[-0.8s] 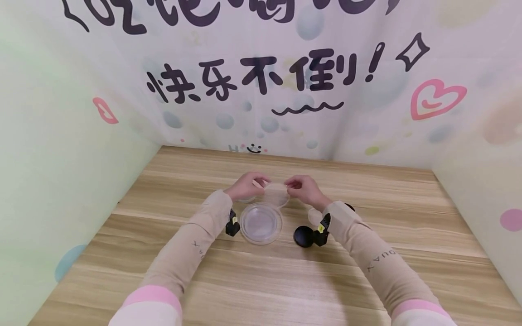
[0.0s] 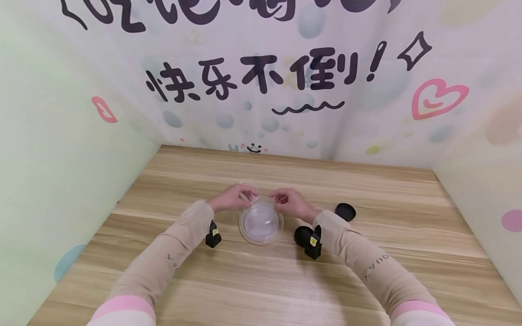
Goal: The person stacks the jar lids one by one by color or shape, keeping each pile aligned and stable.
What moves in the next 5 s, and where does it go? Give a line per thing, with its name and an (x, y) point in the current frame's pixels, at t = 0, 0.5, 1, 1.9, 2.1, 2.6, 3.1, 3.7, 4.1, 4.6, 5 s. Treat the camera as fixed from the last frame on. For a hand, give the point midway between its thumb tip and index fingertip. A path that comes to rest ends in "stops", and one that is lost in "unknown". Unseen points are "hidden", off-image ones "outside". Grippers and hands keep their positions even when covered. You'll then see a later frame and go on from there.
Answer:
large clear plastic lid: (262, 211) (259, 218) stops
medium clear plastic lid: (245, 187) (245, 187) (245, 187) (245, 187) (245, 187) (245, 187) (245, 187) (245, 190) (246, 191) (250, 191) (258, 191)
left hand: (253, 201) (251, 207) (251, 212) (251, 213) (251, 214) (251, 210) (241, 199) (234, 190) (234, 191) (240, 192) (247, 192)
right hand: (272, 202) (269, 209) (269, 212) (269, 212) (269, 213) (269, 211) (265, 195) (259, 186) (256, 189) (260, 189) (268, 189)

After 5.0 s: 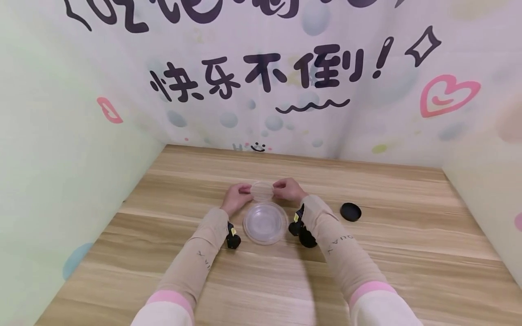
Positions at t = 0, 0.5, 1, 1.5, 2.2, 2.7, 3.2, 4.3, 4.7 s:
medium clear plastic lid: (262, 191) (262, 191) (262, 190) (261, 185) (261, 190) (261, 202) (263, 214) (262, 220) (263, 220)
left hand: (251, 192) (252, 190) (251, 188) (251, 182) (250, 185) (253, 196) (255, 205) (255, 211) (256, 210)
right hand: (272, 189) (270, 187) (272, 185) (272, 181) (272, 183) (271, 194) (271, 204) (271, 210) (272, 210)

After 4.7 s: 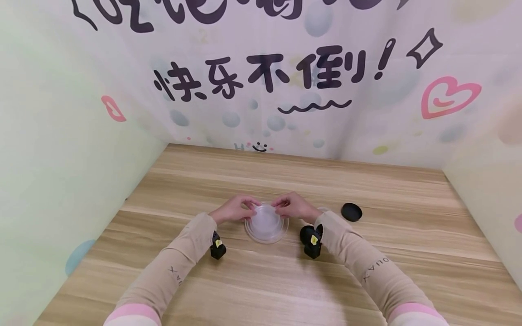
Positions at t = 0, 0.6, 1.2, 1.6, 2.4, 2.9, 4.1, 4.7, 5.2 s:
small clear plastic lid: hidden hidden (324, 216) (324, 216) (325, 216) (323, 217) (321, 211) (313, 203) (297, 199)
left hand: (258, 209) (257, 202) (280, 193) (301, 195) (321, 206) (317, 211) (316, 204) (309, 195) (293, 190)
right hand: (273, 209) (283, 205) (311, 199) (327, 200) (335, 211) (331, 215) (330, 208) (320, 200) (304, 194)

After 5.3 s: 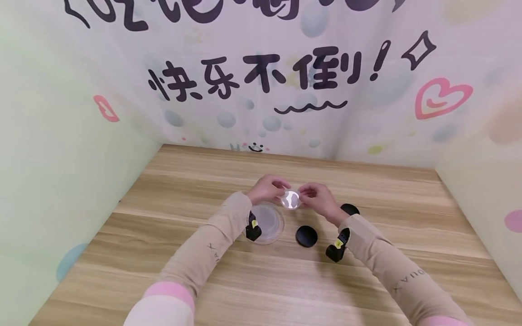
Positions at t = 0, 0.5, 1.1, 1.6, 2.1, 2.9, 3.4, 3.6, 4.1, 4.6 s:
small clear plastic lid: (290, 199) (277, 202) (266, 211) (261, 215) stops
left hand: (286, 191) (272, 196) (262, 203) (258, 208) (257, 211) (258, 209) (263, 205) (266, 202) (279, 200) (296, 200)
right hand: (298, 195) (283, 199) (273, 206) (268, 210) (268, 211) (268, 211) (275, 209) (280, 208) (296, 211) (318, 210)

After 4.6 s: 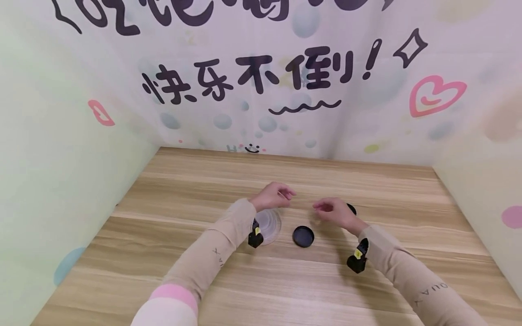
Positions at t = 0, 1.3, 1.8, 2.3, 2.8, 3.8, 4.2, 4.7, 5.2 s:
black round jar lid: (351, 209) (346, 212) (347, 211) (341, 213) (332, 212) (319, 211) (316, 210) (309, 218) (307, 229)
left hand: (292, 200) (336, 213) (340, 213) (334, 213) (325, 210) (313, 205) (310, 204) (303, 211) (300, 221)
right hand: (314, 210) (353, 206) (352, 207) (347, 209) (338, 209) (324, 207) (321, 205) (314, 212) (311, 221)

